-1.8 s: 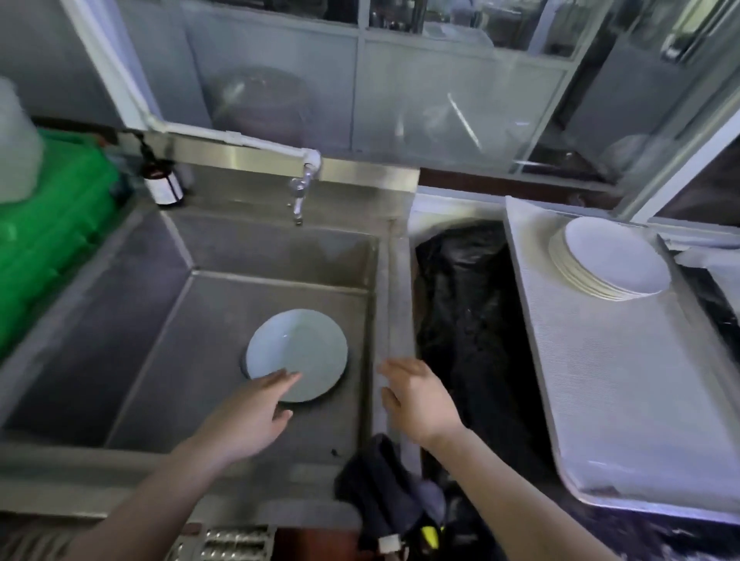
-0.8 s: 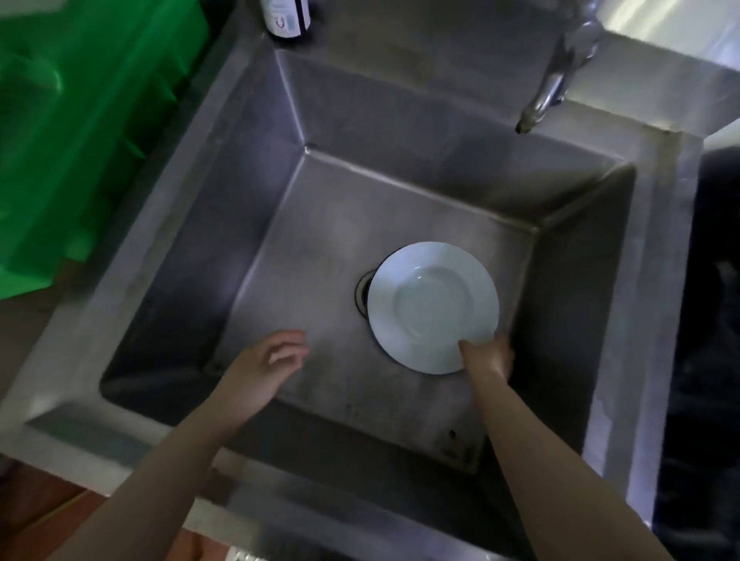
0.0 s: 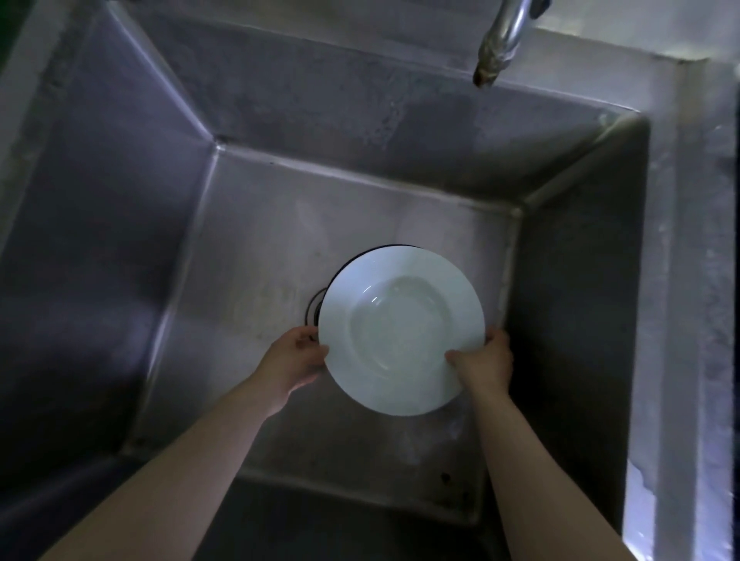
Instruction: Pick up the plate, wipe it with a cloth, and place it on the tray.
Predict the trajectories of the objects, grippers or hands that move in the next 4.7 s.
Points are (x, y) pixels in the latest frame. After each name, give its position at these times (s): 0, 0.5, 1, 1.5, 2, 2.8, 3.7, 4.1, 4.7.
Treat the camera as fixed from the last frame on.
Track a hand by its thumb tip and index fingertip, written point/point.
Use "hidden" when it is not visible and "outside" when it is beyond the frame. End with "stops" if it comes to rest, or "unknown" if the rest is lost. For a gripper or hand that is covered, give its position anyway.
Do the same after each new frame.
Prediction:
pale blue deep plate: (401, 330) (395, 328) (203, 366) hidden hidden hidden hidden hidden hidden
left hand: (331, 349)/(327, 335) (313, 345)/(306, 333) outside unknown
right hand: (446, 354)/(479, 334) (452, 358)/(490, 336) (307, 460)/(381, 452) unknown

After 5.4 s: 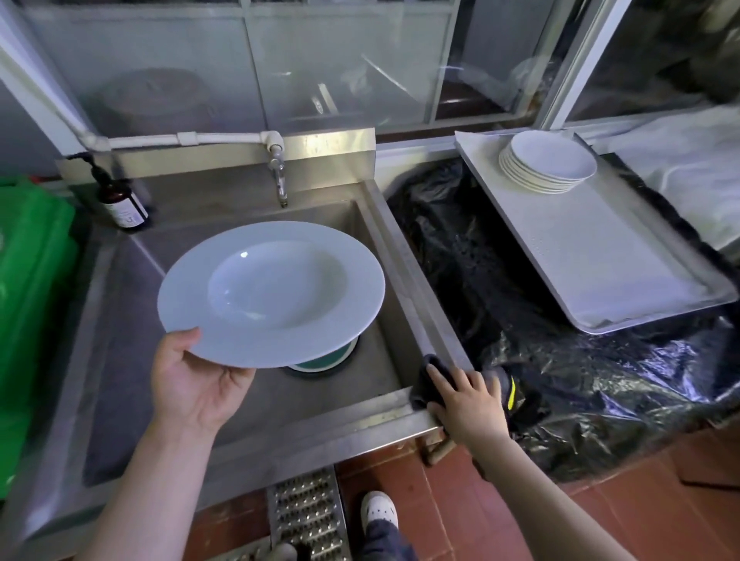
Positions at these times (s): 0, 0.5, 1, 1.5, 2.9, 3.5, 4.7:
pale blue deep plate: (272, 293) (262, 281) (222, 173) (201, 225) (180, 250) (58, 239) (101, 232)
dark gray and yellow cloth: (465, 390) (419, 318) (290, 174) (146, 220) outside (148, 121) (13, 218)
left hand: (206, 329)/(223, 280) (215, 330)/(215, 273) (211, 258)/(211, 190) (188, 313)/(189, 249) (152, 346)/(168, 265) (58, 342)/(34, 248) (129, 327)/(110, 253)
right hand: (432, 401)/(431, 364) (431, 302)/(431, 268) (302, 183)/(282, 143) (179, 217)/(122, 187) (12, 158)/outside (183, 120)/(131, 95) (30, 193)/outside

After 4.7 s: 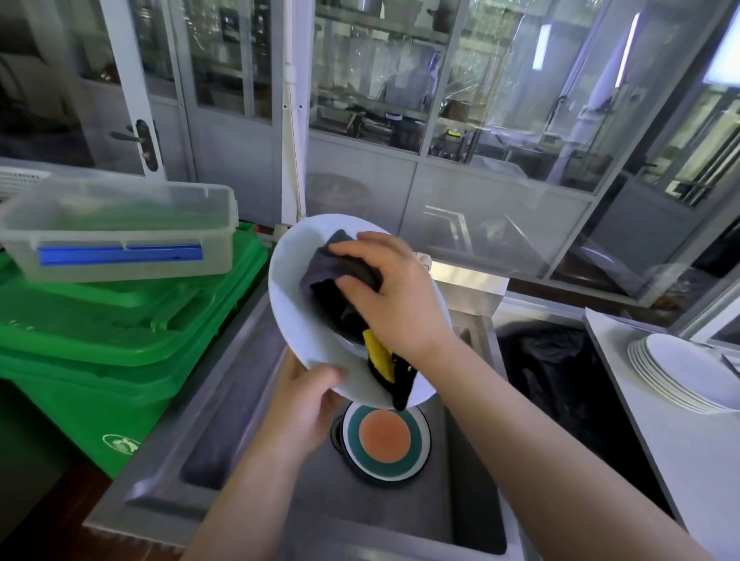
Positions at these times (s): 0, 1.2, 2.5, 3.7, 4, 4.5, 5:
pale blue deep plate: (356, 311) (303, 303) (406, 313) (363, 276) (357, 283) (339, 283) (337, 288)
dark gray and yellow cloth: (349, 298) (335, 361) (395, 368) (480, 319) (418, 291) (436, 309) (383, 295)
left hand: (341, 380)/(352, 326) (304, 367)/(301, 307) (415, 356)/(451, 282) (343, 311)/(348, 272) (363, 327)/(362, 288) (339, 326)/(331, 279) (327, 330)/(333, 284)
right hand: (344, 280)/(331, 248) (339, 368)/(313, 344) (442, 303)/(403, 285) (486, 293)/(504, 260) (405, 310)/(413, 271) (436, 314)/(421, 285) (393, 315)/(375, 289)

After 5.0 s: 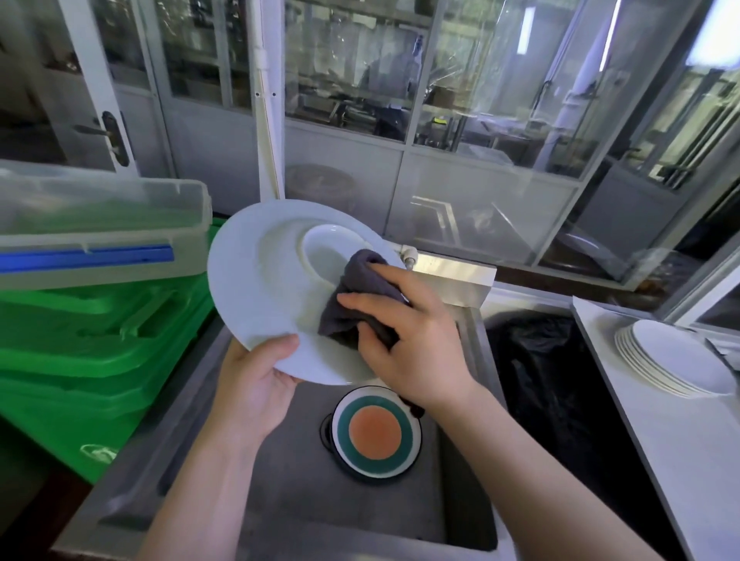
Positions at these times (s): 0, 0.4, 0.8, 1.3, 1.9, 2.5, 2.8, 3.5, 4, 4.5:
pale blue deep plate: (309, 291) (340, 314) (302, 297) (310, 297) (356, 329) (364, 339) (314, 311) (342, 369) (274, 322) (270, 300)
dark gray and yellow cloth: (358, 298) (370, 255) (381, 310) (418, 307) (351, 222) (369, 236) (421, 309) (266, 303) (296, 323) (388, 366)
left hand: (299, 337)/(305, 288) (312, 356)/(324, 306) (297, 343)/(291, 291) (291, 358)/(303, 302) (334, 393)/(341, 343) (335, 393)/(341, 341) (295, 365)/(308, 318) (315, 398)/(327, 355) (270, 358)/(277, 314) (245, 345)/(240, 301)
right hand: (370, 319)/(349, 292) (379, 259)/(359, 237) (363, 313)/(374, 265) (421, 286)/(400, 264) (358, 225)/(335, 210) (383, 230)/(355, 214) (420, 278)/(399, 266) (286, 318)/(243, 307) (321, 337)/(280, 313) (411, 313)/(382, 318)

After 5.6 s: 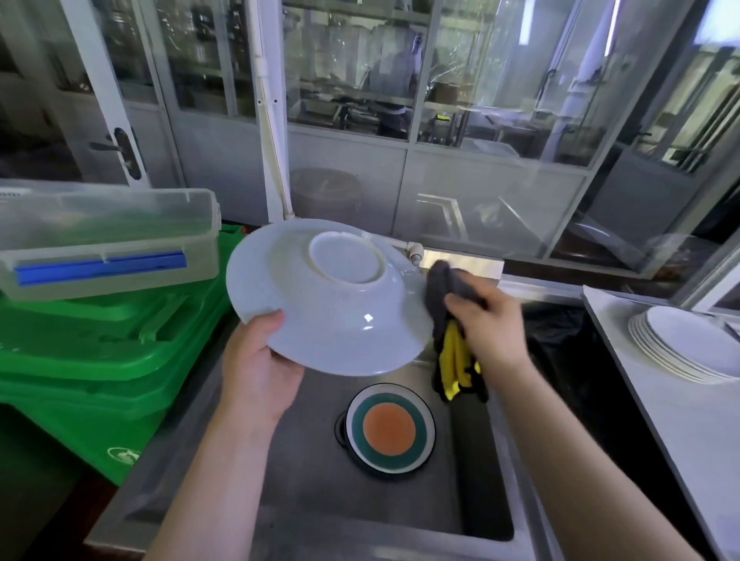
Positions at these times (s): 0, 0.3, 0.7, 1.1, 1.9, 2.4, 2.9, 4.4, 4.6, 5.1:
pale blue deep plate: (331, 296) (319, 306) (354, 335) (396, 354) (417, 380) (446, 397) (429, 403) (462, 399) (472, 395) (464, 398)
dark gray and yellow cloth: (451, 330) (395, 368) (435, 370) (478, 352) (515, 398) (571, 495) (547, 544) (547, 538) stops
left hand: (283, 314)/(289, 274) (314, 333)/(310, 302) (333, 355)/(335, 321) (359, 360)/(374, 332) (388, 377)/(386, 342) (411, 388)/(425, 366) (394, 388)/(412, 375) (408, 383)/(397, 348) (407, 388)/(406, 387) (427, 431)/(436, 393)
right hand: (449, 298)/(446, 270) (375, 345)/(367, 319) (428, 365)/(414, 342) (459, 347)/(447, 328) (500, 387)/(493, 369) (549, 462)/(546, 449) (513, 531)/(519, 499) (498, 429)/(493, 400) (523, 427)/(505, 404) (533, 417)/(520, 409)

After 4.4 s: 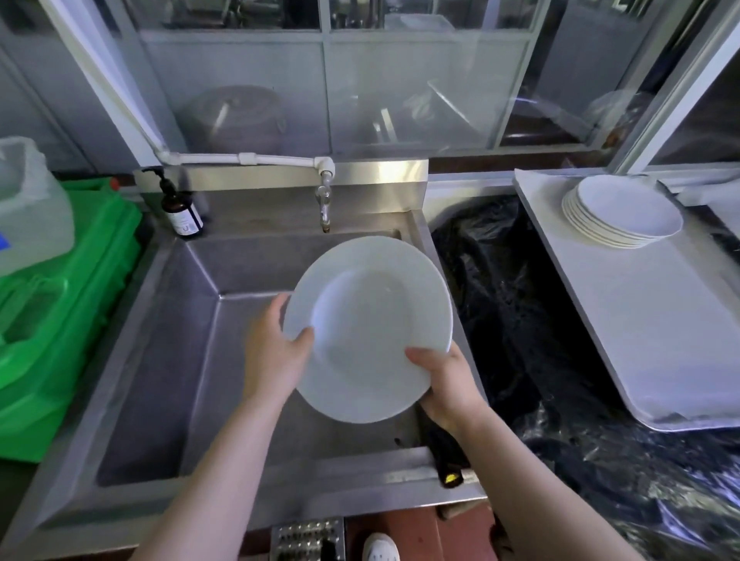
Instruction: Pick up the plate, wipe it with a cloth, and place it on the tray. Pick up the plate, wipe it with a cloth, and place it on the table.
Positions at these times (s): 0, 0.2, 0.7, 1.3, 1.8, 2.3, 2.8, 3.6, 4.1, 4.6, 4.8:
pale blue deep plate: (368, 329) (380, 322) (369, 328) (343, 362) (340, 384) (307, 380) (334, 382) (585, 344) (687, 319) (672, 309) (679, 307)
dark gray and yellow cloth: (445, 453) (445, 453) (445, 453) (463, 420) (392, 382) (459, 438) (506, 456) stops
left hand: (308, 325)/(291, 290) (304, 332)/(314, 327) (324, 375)/(333, 331) (314, 395)/(325, 362) (299, 418)/(322, 389) (270, 405)/(283, 383) (279, 403)/(292, 385) (513, 330)/(518, 314) (554, 295)/(552, 283) (542, 317)/(552, 298) (535, 337)/(543, 311)
right hand: (405, 354)/(401, 322) (431, 345)/(417, 322) (447, 329)/(438, 322) (466, 426)/(478, 392) (400, 373)/(390, 360) (458, 433)/(456, 409) (419, 401)/(411, 395) (665, 397)/(649, 375) (734, 360)/outside (698, 351)/(696, 353) (692, 357)/(685, 358)

